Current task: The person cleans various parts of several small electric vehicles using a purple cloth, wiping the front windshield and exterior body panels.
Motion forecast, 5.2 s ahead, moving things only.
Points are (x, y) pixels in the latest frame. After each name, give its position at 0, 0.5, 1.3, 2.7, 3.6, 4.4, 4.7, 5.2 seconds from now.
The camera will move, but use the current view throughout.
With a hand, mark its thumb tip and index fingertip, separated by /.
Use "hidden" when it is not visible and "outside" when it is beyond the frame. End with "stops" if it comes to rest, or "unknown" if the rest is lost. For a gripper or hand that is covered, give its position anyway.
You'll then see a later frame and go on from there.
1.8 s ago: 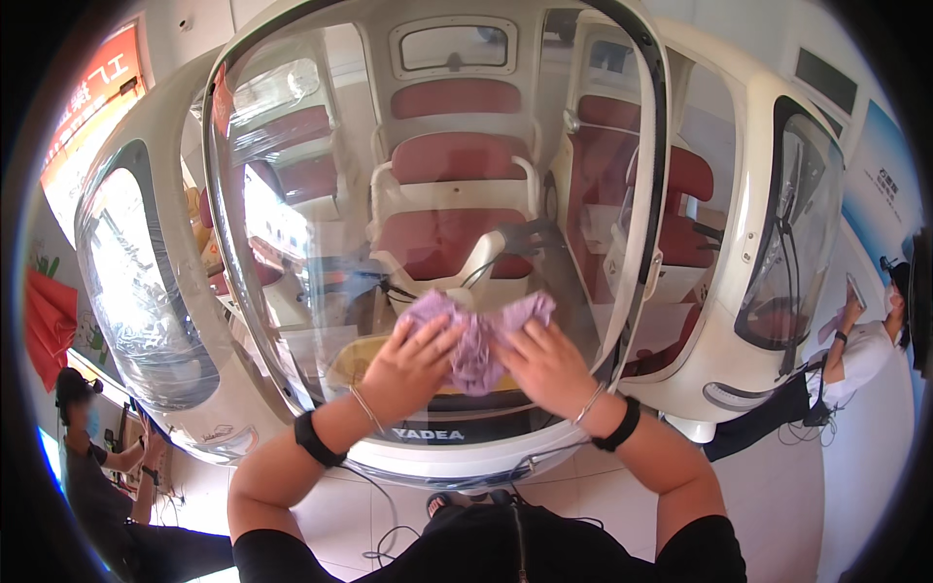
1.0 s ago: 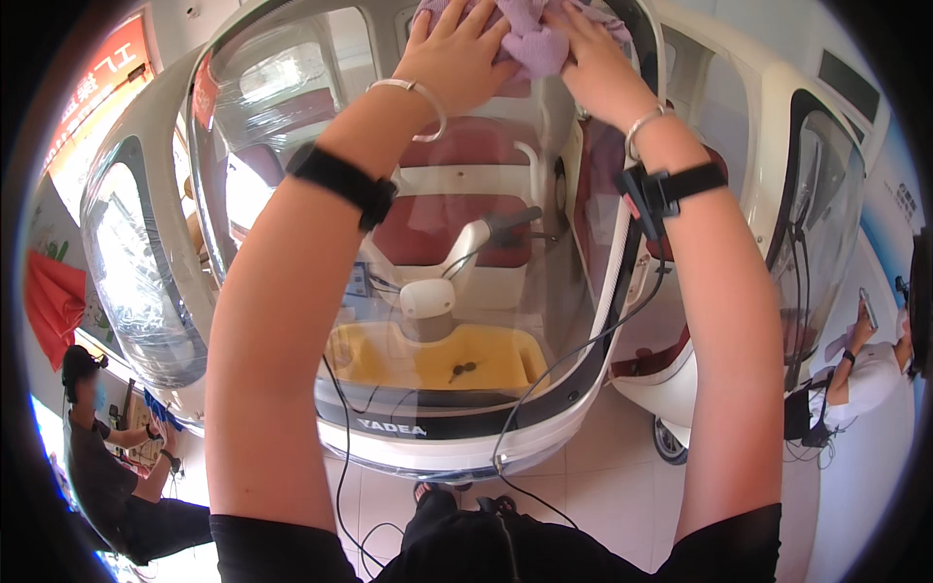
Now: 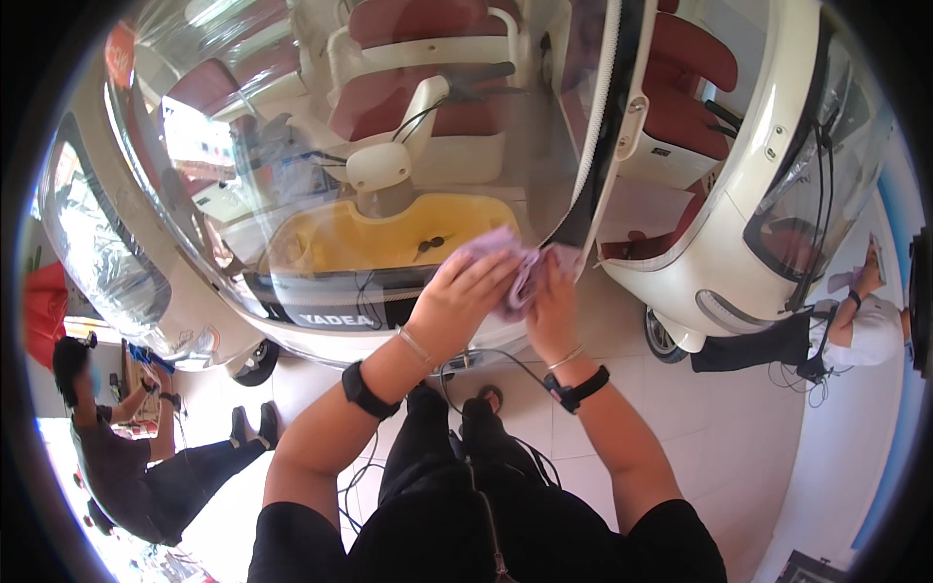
purple cloth: (518, 271) (563, 133) (385, 125) (350, 303) (282, 277) (199, 136) (251, 210) (292, 259)
left hand: (486, 299)/(510, 270) (535, 179)/(563, 133) (356, 186)/(354, 129) (324, 328)/(335, 309) (294, 306)/(289, 282) (209, 180)/(205, 158) (260, 258)/(256, 236) (284, 291)/(286, 273)
right hand: (529, 296)/(531, 261) (577, 176)/(589, 127) (429, 158)/(408, 109) (371, 330)/(358, 302) (284, 300)/(271, 275) (220, 151)/(191, 127) (263, 242)/(247, 215) (310, 287)/(297, 261)

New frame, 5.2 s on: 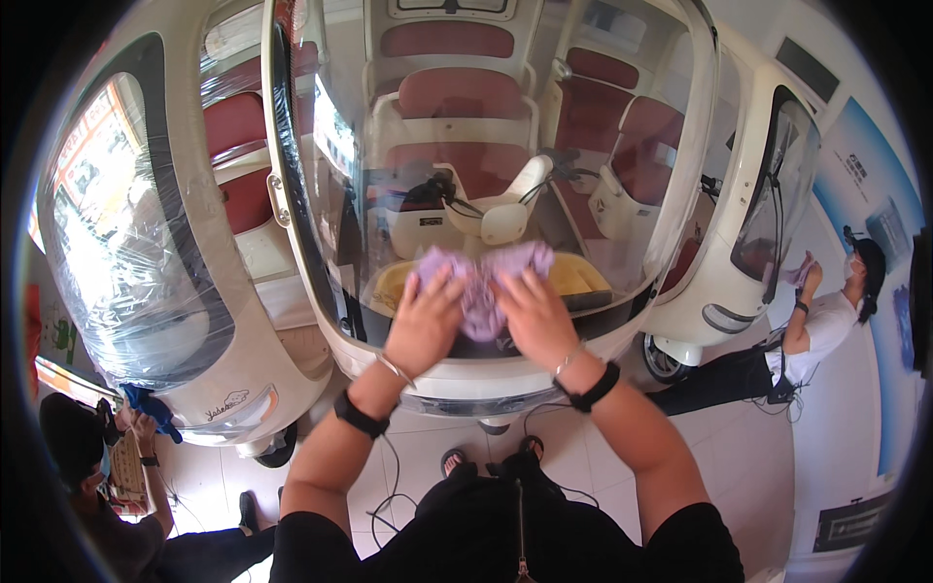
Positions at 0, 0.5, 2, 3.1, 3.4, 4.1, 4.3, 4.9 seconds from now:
purple cloth: (480, 287) (437, 287) (642, 265) (567, 347) (569, 277) (537, 354) (544, 301) (552, 306)
left hand: (452, 323)/(461, 303) (431, 334)/(437, 305) (635, 290)/(637, 270) (552, 370)/(556, 355) (547, 308)/(553, 287) (520, 378)/(522, 367) (525, 331)/(530, 312) (534, 337)/(542, 318)
right hand: (510, 309)/(496, 286) (470, 306)/(449, 284) (651, 275)/(650, 251) (585, 364)/(576, 342) (589, 296)/(580, 266) (552, 372)/(546, 347) (563, 325)/(555, 293) (559, 339)/(560, 306)

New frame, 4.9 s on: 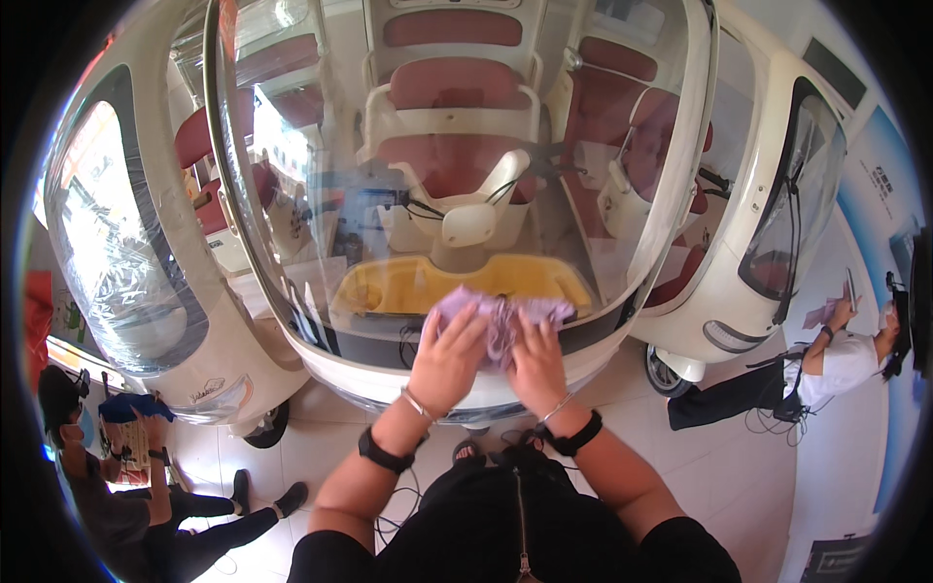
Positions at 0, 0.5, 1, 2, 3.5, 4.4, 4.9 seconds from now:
purple cloth: (500, 321) (525, 132) (482, 323) (492, 342) (466, 261) (500, 285) (507, 373)
left hand: (474, 354)/(485, 334) (497, 191)/(511, 143) (451, 358)/(462, 340) (472, 367)/(477, 347) (435, 294)/(450, 254) (468, 313)/(481, 285) (477, 393)/(487, 377)
right hand: (509, 356)/(509, 322) (550, 182)/(546, 147) (512, 350)/(498, 325) (507, 378)/(506, 353) (482, 294)/(483, 247) (529, 306)/(532, 264) (528, 391)/(533, 365)

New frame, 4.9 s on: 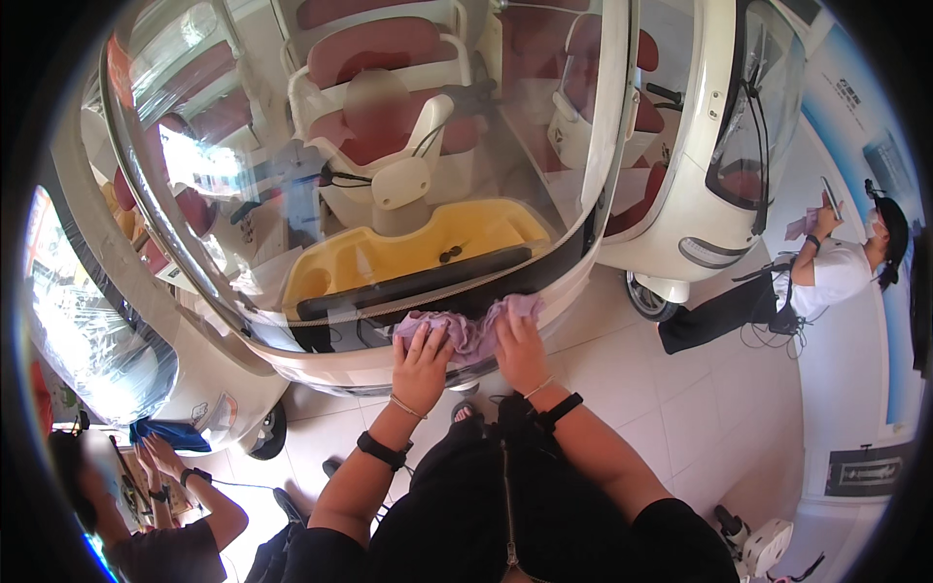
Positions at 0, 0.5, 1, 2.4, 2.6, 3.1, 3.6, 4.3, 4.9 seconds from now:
purple cloth: (471, 331) (459, 271) (452, 305) (407, 244) (418, 281) (424, 302) (394, 235) (406, 269) (419, 308)
left hand: (443, 358)/(450, 340) (440, 307)/(443, 290) (411, 340)/(419, 316) (392, 288)/(394, 260) (402, 315)/(404, 294) (400, 330)/(400, 307) (375, 275)/(377, 247) (382, 298)/(378, 273) (409, 341)/(407, 322)
right hand: (497, 345)/(496, 317) (479, 286)/(472, 252) (490, 309)/(487, 271) (439, 268)/(411, 228) (447, 300)/(424, 265) (457, 315)/(440, 282) (426, 262)/(400, 222) (441, 281)/(420, 244) (447, 330)/(429, 304)

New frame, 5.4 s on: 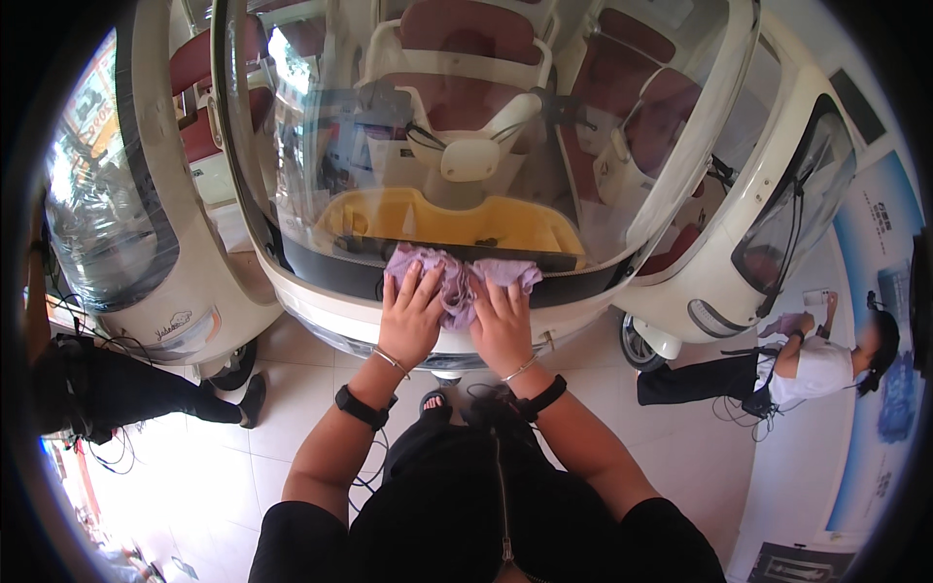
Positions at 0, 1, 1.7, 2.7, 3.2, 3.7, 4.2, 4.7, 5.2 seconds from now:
purple cloth: (459, 286) (446, 334) (553, 323) (462, 329) (533, 326) (485, 331) (423, 328) (514, 328) (464, 329)
left hand: (435, 310)/(443, 291) (424, 358)/(430, 341) (533, 346)/(547, 331) (439, 349)/(448, 340) (511, 350)/(522, 337) (461, 354)/(471, 343) (407, 343)/(416, 329) (493, 347)/(506, 328) (441, 349)/(456, 329)
right hand: (475, 315)/(471, 284) (465, 356)/(458, 332) (552, 342)/(562, 312) (477, 350)/(475, 329) (544, 343)/(545, 322) (499, 349)/(502, 329) (444, 344)/(436, 326) (529, 342)/(524, 323) (482, 345)/(477, 327)

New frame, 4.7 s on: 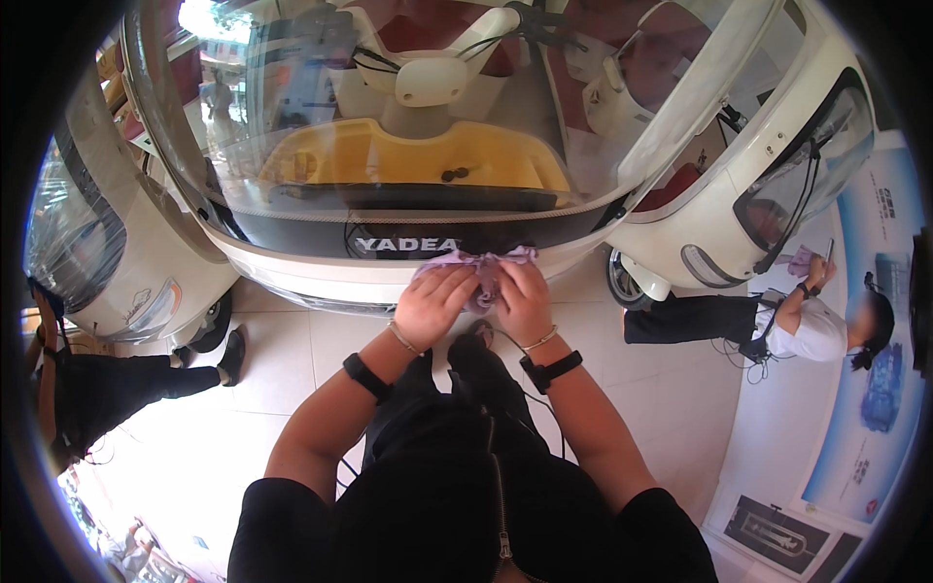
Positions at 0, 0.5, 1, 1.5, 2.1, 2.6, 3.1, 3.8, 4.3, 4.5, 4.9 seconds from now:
purple cloth: (484, 274) (425, 278) (396, 278) (401, 243) (406, 284) (433, 251) (502, 272) (572, 247) (521, 250) (538, 192) (476, 243)
left hand: (459, 297)/(473, 276) (400, 301)/(415, 278) (374, 292)/(384, 269) (375, 268)/(379, 241) (388, 305)/(391, 293) (410, 274)/(415, 259) (474, 300)/(490, 282) (559, 276)/(572, 254) (487, 279)/(500, 260) (498, 226)/(516, 197) (445, 268)/(452, 250)
right hand: (502, 289)/(495, 268) (446, 294)/(440, 275) (423, 291)/(414, 277) (437, 249)/(425, 223) (431, 297)/(423, 280) (458, 267)/(452, 246) (509, 289)/(514, 263) (572, 266)/(581, 239) (550, 262)/(553, 229) (574, 219)/(590, 177) (488, 275)/(506, 226)

